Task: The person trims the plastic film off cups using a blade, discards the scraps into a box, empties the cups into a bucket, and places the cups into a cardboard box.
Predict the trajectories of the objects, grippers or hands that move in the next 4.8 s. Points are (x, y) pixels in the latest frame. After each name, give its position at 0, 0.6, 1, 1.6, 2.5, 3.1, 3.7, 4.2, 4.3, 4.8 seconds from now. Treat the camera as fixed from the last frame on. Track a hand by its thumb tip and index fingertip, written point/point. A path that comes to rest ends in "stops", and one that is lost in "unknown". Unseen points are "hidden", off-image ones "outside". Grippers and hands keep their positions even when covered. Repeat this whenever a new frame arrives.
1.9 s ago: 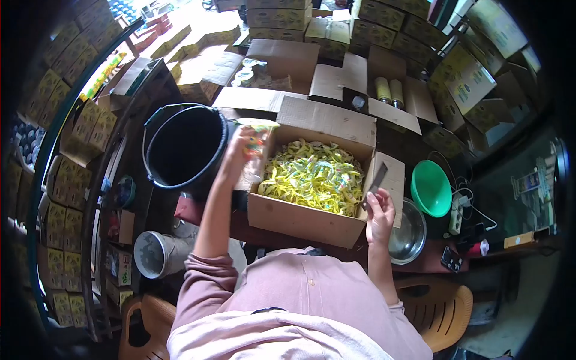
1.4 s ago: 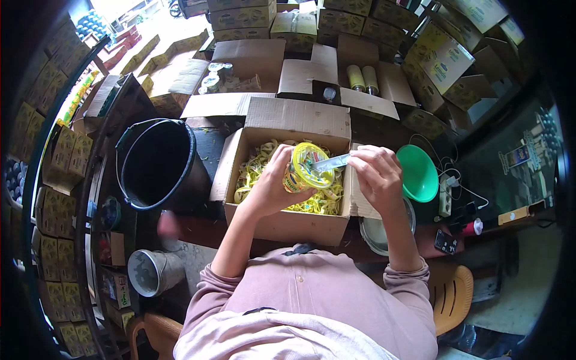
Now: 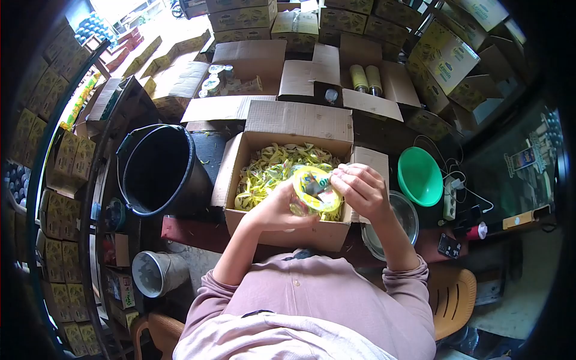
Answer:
clear plastic cup with yellow rim: (311, 193) (308, 205) (314, 181) (313, 190) (314, 192) (312, 195) (318, 212) (317, 180) (315, 182) (319, 185)
flat metal blade: (328, 181) (331, 180) (329, 174) (336, 183) (338, 183) (336, 177) (333, 176) (335, 165) (333, 166) (335, 170)
yellow printed film lid: (317, 188) (320, 191) (316, 177) (319, 184) (321, 185) (320, 185) (326, 195) (319, 176) (318, 178) (322, 181)
left hand: (317, 218)/(321, 180) (308, 225)/(324, 202) (328, 198)/(312, 164) (321, 211)/(325, 185) (321, 214)/(327, 183) (317, 217)/(325, 199) (318, 233)/(333, 221) (312, 202)/(313, 161) (323, 204)/(314, 167) (325, 202)/(317, 169)
right hand: (337, 189)/(336, 180) (334, 189)/(341, 186) (339, 181)/(340, 175) (339, 189)/(341, 185) (342, 184)/(337, 168) (341, 179)/(336, 163) (334, 184)/(332, 167) (338, 171)/(333, 150) (335, 171)/(329, 154) (339, 176)/(333, 156)

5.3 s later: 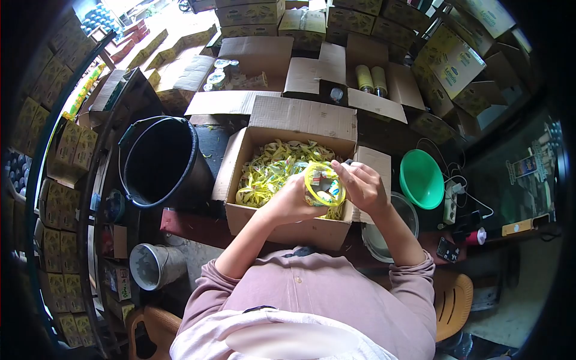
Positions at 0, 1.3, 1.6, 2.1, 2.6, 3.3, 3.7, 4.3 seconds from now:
clear plastic cup with yellow rim: (321, 186) (315, 189) (318, 203) (313, 216) (319, 176) (320, 195) (310, 214) (289, 210)
flat metal blade: (340, 168) (338, 172) (339, 180) (335, 175) (339, 163) (333, 175) (325, 184) (334, 157)
yellow printed film lid: (325, 184) (324, 182) (327, 193) (323, 201) (324, 171) (328, 184) (323, 198) (309, 155)
left hand: (327, 208)/(327, 181) (322, 214)/(330, 183) (322, 222)/(337, 193) (302, 235)/(329, 229) (319, 194)/(317, 160) (329, 212)/(334, 179) (312, 227)/(328, 220) (282, 233)/(310, 214)
right hand: (340, 178)/(334, 160) (345, 175)/(340, 153) (340, 185)/(336, 164) (331, 193)/(327, 174) (341, 167)/(333, 145) (335, 179)/(331, 159) (327, 188)/(325, 173) (351, 159)/(342, 147)

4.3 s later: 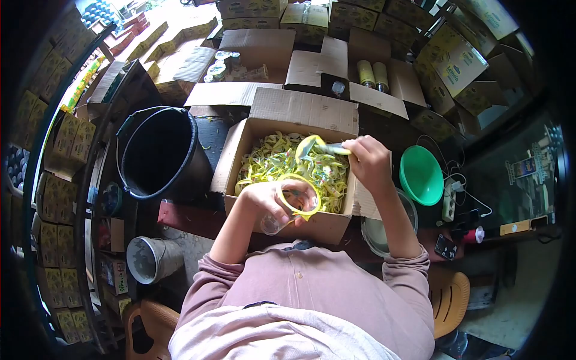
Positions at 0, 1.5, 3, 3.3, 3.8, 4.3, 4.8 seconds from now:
clear plastic cup with yellow rim: (291, 202) (301, 166) (301, 173) (306, 181) (304, 176) (313, 181) (307, 167)
flat metal blade: (337, 149) (334, 155) (335, 165) (338, 159) (337, 162) (345, 155) (345, 164)
left hand: (283, 225)/(312, 205) (318, 188)/(297, 145) (317, 198)/(302, 151) (315, 204)/(306, 158) (314, 204)/(304, 156) (318, 205)/(315, 161) (319, 189)/(304, 145)
right hand: (353, 152)/(345, 139) (330, 171)/(334, 161) (331, 180)/(335, 173) (334, 178)/(338, 169) (334, 180)/(337, 172) (338, 176)/(344, 169) (338, 181)/(342, 173)

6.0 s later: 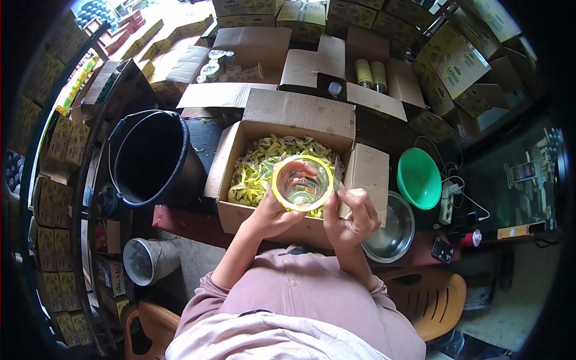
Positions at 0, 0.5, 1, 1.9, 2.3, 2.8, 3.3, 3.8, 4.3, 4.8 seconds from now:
clear plastic cup with yellow rim: (302, 184) (304, 187) (303, 191) (305, 185) (305, 185) (305, 185) (304, 190) (304, 193) stops
left hand: (309, 208)/(302, 163) (320, 215)/(307, 162) (320, 218)/(309, 169) (314, 212)/(302, 162) (317, 210)/(305, 163) (321, 210)/(306, 165) (313, 216)/(306, 173) (310, 221)/(310, 175) (306, 223)/(309, 174) (312, 225)/(314, 177)
right hand: (332, 193)/(337, 185) (337, 198)/(344, 196) (333, 201)/(338, 194) (333, 197)/(340, 194) (333, 197)/(338, 190) (332, 199)/(337, 192) (333, 193)/(336, 185) stops

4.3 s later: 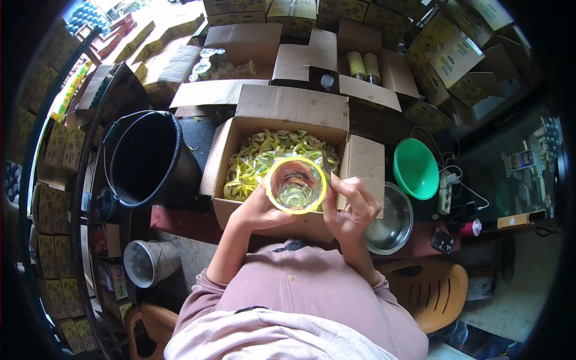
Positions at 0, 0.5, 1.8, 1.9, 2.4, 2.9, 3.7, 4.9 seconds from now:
clear plastic cup with yellow rim: (295, 186) (296, 189) (301, 191) (303, 187) (299, 175) (301, 184) (307, 191) (300, 181)
left hand: (300, 215)/(301, 166) (306, 217)/(306, 168) (311, 219)/(303, 165) (312, 214)/(305, 159) (310, 202)/(296, 152) (307, 210)/(301, 163) (308, 217)/(311, 172) (315, 209)/(303, 158)

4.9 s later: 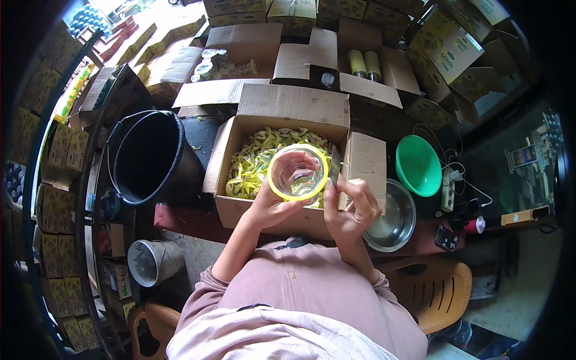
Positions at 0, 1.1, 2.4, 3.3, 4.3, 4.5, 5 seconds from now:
left hand: (314, 202)/(301, 152) (314, 204)/(306, 157) (320, 206)/(310, 162) (316, 199)/(307, 154) (309, 203)/(304, 157) (310, 205)/(307, 164) (312, 205)/(303, 155)

